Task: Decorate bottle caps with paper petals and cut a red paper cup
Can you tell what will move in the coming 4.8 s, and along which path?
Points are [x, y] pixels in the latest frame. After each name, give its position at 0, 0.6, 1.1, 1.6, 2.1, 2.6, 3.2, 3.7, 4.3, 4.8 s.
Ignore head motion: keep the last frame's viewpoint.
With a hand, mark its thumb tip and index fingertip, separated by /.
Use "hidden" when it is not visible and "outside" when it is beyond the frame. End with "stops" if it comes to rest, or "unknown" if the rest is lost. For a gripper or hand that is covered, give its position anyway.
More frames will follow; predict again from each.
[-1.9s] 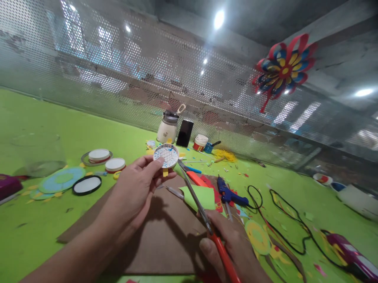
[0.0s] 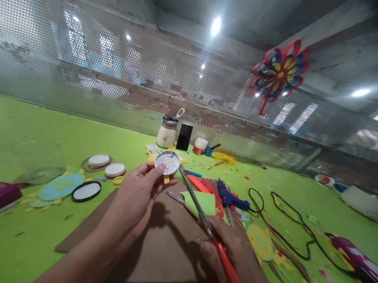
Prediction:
red and yellow scissors: [211, 235] [203, 229] [198, 233] [194, 240] stops
wide white cap with short paper petals: [168, 163] [160, 158] [161, 157] [192, 179] [200, 185] [205, 194] [215, 211] [210, 208] [209, 205] [192, 188]
left hand: [168, 166]/[169, 165] [162, 161]/[161, 160] [163, 158]/[162, 159] [189, 178]/[186, 177] [195, 185]/[190, 182] [201, 193]/[191, 194] [211, 207]/[207, 200] [203, 198]/[202, 200] [202, 196]/[200, 195] [190, 188]/[187, 183]
right hand: [198, 245]/[197, 226] [196, 237]/[197, 228] [197, 246]/[194, 226] [205, 214]/[197, 210] [202, 217]/[206, 226] [230, 185]/[226, 182] [200, 181]/[205, 185] [195, 171]/[202, 175] [198, 167]/[202, 177] [209, 190]/[205, 199]

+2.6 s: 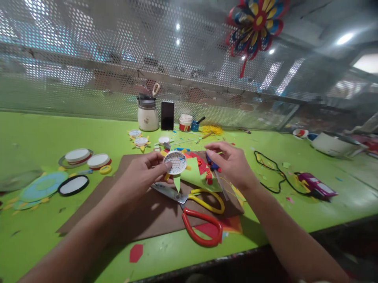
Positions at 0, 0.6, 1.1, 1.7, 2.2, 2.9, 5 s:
wide white cap with short paper petals: [175, 163] [182, 169] [180, 169] [179, 167] [169, 159] [139, 149] [109, 143]
light green paper sheet: [196, 175] [196, 175] [196, 175] [196, 175] [196, 175] [196, 175] [175, 198]
silver pen: [162, 174] [162, 174] [162, 174] [162, 174] [162, 174] [162, 174] [174, 179]
left hand: [178, 164]/[170, 167] [186, 173]/[186, 168] [180, 167]/[181, 170] [179, 166]/[180, 166] [169, 162]/[168, 159] [133, 144]/[136, 143] unknown
right hand: [207, 151]/[204, 150] [176, 153]/[182, 156] [171, 145]/[178, 148] [172, 142]/[179, 150] [189, 160]/[188, 169] [196, 165]/[193, 165] [185, 177]/[183, 180]

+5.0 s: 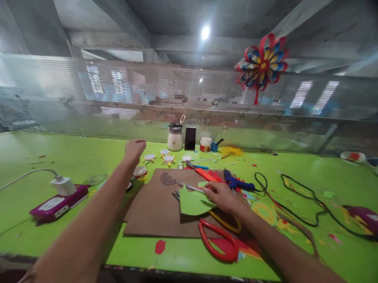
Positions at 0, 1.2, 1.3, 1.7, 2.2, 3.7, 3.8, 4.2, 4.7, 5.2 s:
small white cap with yellow petals: [164, 153] [164, 153] [164, 153] [164, 153] [164, 153] [182, 160] [182, 160] [180, 163] [183, 164] [184, 166]
silver pen: [194, 189] [200, 189] [199, 188] [197, 191] hidden [183, 186] stops
right hand: [203, 188]/[202, 191] [206, 208]/[206, 200] [207, 207]/[207, 201] [204, 184]/[204, 185] [165, 156]/[166, 153] [173, 170]/[173, 150] [174, 171]/[173, 150] [174, 174]/[177, 150] [184, 162]/[184, 162] [182, 167]/[185, 167]

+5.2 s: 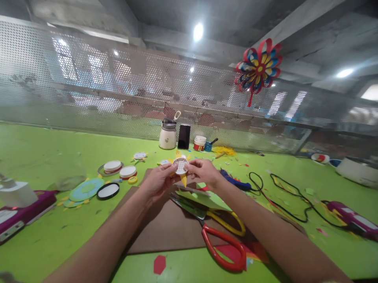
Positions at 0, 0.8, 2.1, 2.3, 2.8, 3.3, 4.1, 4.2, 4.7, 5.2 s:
small white cap with yellow petals: [181, 166] [181, 167] [190, 177] [190, 176] [189, 175] [188, 176] [174, 162] [175, 162] [176, 161] [182, 164]
left hand: [180, 165]/[185, 165] [181, 169]/[183, 166] [192, 177]/[190, 177] [192, 178]/[189, 177] [190, 176]/[190, 177] [190, 175]/[189, 176] [175, 163]/[173, 162] [177, 164]/[174, 162] [179, 163]/[177, 158] [179, 165]/[179, 160]
right hand: [183, 167]/[185, 167] [184, 167]/[186, 168] [188, 163]/[192, 165] [188, 163]/[192, 165] [188, 161]/[193, 165] [189, 159]/[192, 165] [177, 173]/[180, 177] [176, 175]/[181, 179] [185, 168]/[187, 173] [191, 160]/[192, 165]

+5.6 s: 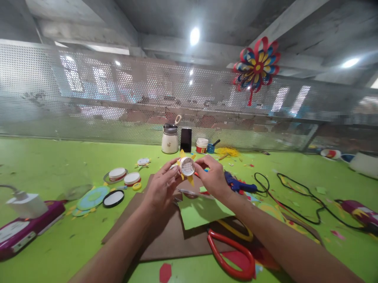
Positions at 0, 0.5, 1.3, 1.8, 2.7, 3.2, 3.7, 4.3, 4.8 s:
small white cap with yellow petals: [187, 167] [186, 165] [185, 165] [186, 170] [184, 172] stops
right hand: [192, 163]/[194, 168] [185, 169]/[189, 162] [183, 173]/[188, 162] [180, 177]/[187, 164] [180, 180]/[185, 165] [179, 180]/[185, 166] [182, 179]/[184, 166] [181, 181]/[183, 169] [181, 181]/[183, 170]

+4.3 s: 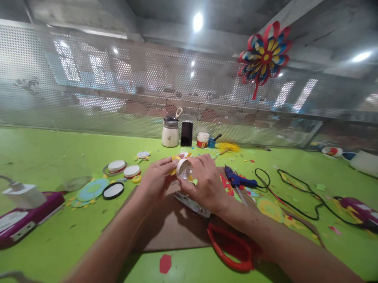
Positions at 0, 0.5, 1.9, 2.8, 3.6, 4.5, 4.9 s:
left hand: [185, 161]/[187, 160] [184, 161]/[186, 159] [181, 159]/[184, 157] [182, 160]/[186, 160] [188, 169]/[191, 157] [189, 165]/[190, 171] [185, 164]/[189, 164]
right hand: [181, 175]/[184, 163] [182, 175]/[184, 164] [181, 176]/[183, 160] [180, 176]/[182, 159] [181, 172]/[187, 159] [182, 174]/[187, 164] [187, 169]/[187, 163]

